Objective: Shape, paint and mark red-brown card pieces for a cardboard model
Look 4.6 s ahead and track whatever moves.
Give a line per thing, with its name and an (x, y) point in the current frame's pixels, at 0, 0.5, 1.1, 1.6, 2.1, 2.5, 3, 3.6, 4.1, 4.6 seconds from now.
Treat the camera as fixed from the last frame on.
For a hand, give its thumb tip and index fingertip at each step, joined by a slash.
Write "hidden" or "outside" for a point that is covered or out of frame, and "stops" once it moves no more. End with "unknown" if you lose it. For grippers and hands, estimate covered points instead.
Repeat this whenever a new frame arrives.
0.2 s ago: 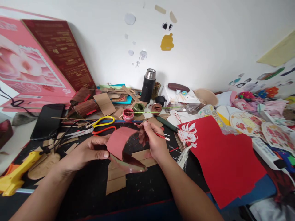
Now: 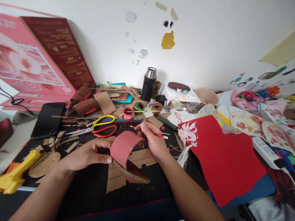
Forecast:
red pencil: (148, 131) (148, 133) (144, 136) (140, 138) (142, 136) (142, 135) (138, 137) (138, 138) (138, 140) (139, 137)
curved red-brown card piece: (125, 146) (127, 142) (125, 144) (123, 146) (124, 143) (122, 137) (117, 145) (116, 141) (116, 140) (112, 140)
brown cardboard boat hull: (131, 173) (134, 157) (135, 155) (135, 154) (135, 152) (125, 151) (119, 152) (122, 148) (121, 148) (119, 147)
left hand: (115, 160)/(120, 160) (120, 148)/(123, 148) (118, 145)/(122, 143) (117, 144)/(122, 142) (115, 141)/(120, 134) (113, 132)/(111, 123) (113, 131)/(115, 129) (119, 142)/(119, 125) (122, 140)/(123, 124) (117, 140)/(119, 122)
right hand: (140, 122)/(135, 130) (132, 129)/(133, 131) (129, 133)/(130, 134) (127, 136)/(127, 136) (127, 133)/(128, 137) (128, 131)/(129, 133) (125, 135)/(128, 134) (125, 136)/(130, 137) (124, 137)/(129, 138) (126, 133)/(128, 133)

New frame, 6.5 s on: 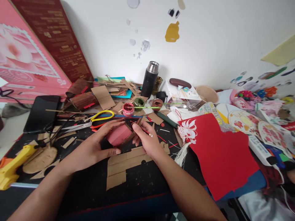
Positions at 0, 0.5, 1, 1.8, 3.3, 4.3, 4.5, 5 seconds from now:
curved red-brown card piece: (119, 135) (118, 139) (117, 141) (118, 142) (118, 128) (118, 128) (117, 128) (110, 119)
brown cardboard boat hull: (128, 139) (128, 142) (123, 152) (124, 152) (125, 135) (124, 135) (124, 134) (117, 124)
left hand: (121, 150)/(124, 123) (122, 153)/(126, 127) (115, 159)/(123, 122) (120, 158)/(125, 123) (118, 140)/(119, 120) (118, 139)/(119, 121) (117, 138)/(117, 120) (112, 128)/(108, 113)
right hand: (133, 123)/(133, 127) (130, 125)/(132, 130) (131, 126)/(131, 133) (131, 125)/(131, 132) (132, 124)/(133, 127) (131, 124)/(133, 127) (132, 124)/(132, 127) (137, 123)/(133, 133)

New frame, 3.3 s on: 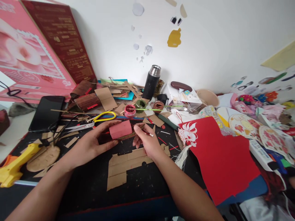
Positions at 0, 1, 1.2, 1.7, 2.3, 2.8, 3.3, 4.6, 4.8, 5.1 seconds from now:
red pencil: (146, 131) (145, 132) (146, 132) (147, 134) (138, 144) (137, 144) (136, 144) (140, 140) stops
curved red-brown card piece: (120, 130) (120, 129) (120, 129) (112, 120) (118, 124) stops
brown cardboard boat hull: (126, 136) (126, 136) (126, 135) (119, 125) (126, 128) stops
left hand: (120, 141)/(121, 121) (120, 140)/(122, 122) (119, 139)/(120, 121) (114, 129)/(111, 114) (121, 131)/(118, 118) stops
right hand: (134, 126)/(135, 129) (133, 126)/(135, 129) (134, 125)/(134, 129) (139, 125)/(134, 135) (127, 141)/(123, 143) (126, 141)/(122, 144) (126, 140)/(123, 146) (130, 135)/(129, 143) stops

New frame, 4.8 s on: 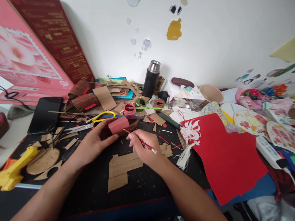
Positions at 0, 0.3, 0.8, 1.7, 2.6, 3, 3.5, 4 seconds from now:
red pencil: (141, 141) (141, 140) (140, 141) (140, 141) (140, 142) (138, 143) (141, 143) (151, 133)
curved red-brown card piece: (118, 125) (118, 125) (119, 125) (118, 125) (118, 126) (118, 125) (118, 124) (106, 116)
brown cardboard boat hull: (126, 129) (126, 130) (127, 130) (127, 130) (125, 131) (126, 131) (125, 130) (116, 119)
left hand: (121, 134)/(117, 118) (120, 133)/(118, 118) (120, 133)/(118, 118) (121, 133)/(119, 118) (120, 133)/(119, 118) (120, 133)/(119, 118) (120, 132)/(118, 116) (109, 124)/(107, 111)
right hand: (130, 135)/(129, 144) (131, 134)/(129, 142) (130, 136)/(129, 145) (130, 136)/(130, 146) (130, 136)/(130, 146) (128, 138)/(127, 146) (130, 137)/(128, 143) (144, 122)/(139, 128)

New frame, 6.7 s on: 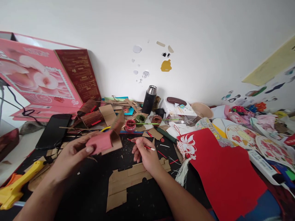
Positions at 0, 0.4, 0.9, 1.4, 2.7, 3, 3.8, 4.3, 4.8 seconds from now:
red pencil: (143, 145) (141, 147) (141, 148) (143, 150) (140, 153) (141, 155) (146, 148) (146, 151) (144, 151)
curved red-brown card piece: (102, 142) (107, 127) (115, 137) (124, 145) (117, 146) (113, 144) (123, 156) (129, 158) (129, 157)
brown cardboard boat hull: (115, 126) (108, 117) (109, 123) stops
left hand: (96, 143)/(102, 135) (109, 131)/(104, 126) (114, 138)/(113, 131) (113, 139)/(117, 137) (108, 142)/(107, 135) (107, 138)/(104, 131) (119, 144)/(118, 141) (125, 162)/(129, 159) (126, 161)/(130, 156)
right hand: (137, 138)/(132, 143) (135, 140)/(129, 145) (134, 142)/(129, 147) (132, 144)/(132, 155) (127, 148)/(133, 161) (127, 148)/(132, 159) (138, 139)/(133, 146) (136, 141)/(133, 150) (133, 143)/(131, 151)

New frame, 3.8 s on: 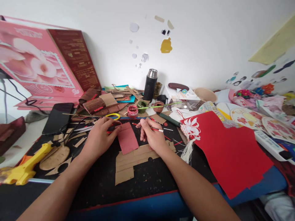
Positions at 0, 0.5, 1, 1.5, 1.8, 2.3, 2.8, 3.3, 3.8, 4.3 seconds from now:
red pencil: (150, 128) (150, 130) (148, 131) (149, 128) (150, 128) (149, 128) (152, 127) (152, 126) (158, 123) (143, 134)
curved red-brown card piece: (127, 138) (133, 138) (133, 137) (133, 137) (133, 134) stops
flat notched cardboard sheet: (137, 157) (137, 157) (137, 157) (137, 157) (137, 157) (137, 157) (137, 157) (137, 157) (141, 149) (139, 153)
left hand: (122, 126)/(121, 126) (130, 144)/(133, 142) (130, 143)/(134, 138) (131, 139)/(130, 136) (147, 168)/(146, 167) (119, 150)/(121, 149) (103, 143)/(103, 139) (130, 177)/(137, 159) (128, 160)/(132, 154) (126, 176)/(136, 167)
right hand: (140, 118)/(136, 128) (139, 120)/(136, 131) (136, 122)/(135, 132) (139, 119)/(137, 129) (139, 119)/(137, 128) (140, 118)/(137, 128) (143, 116)/(139, 126) (144, 115)/(139, 126) (150, 111)/(143, 122) (132, 127)/(132, 135)

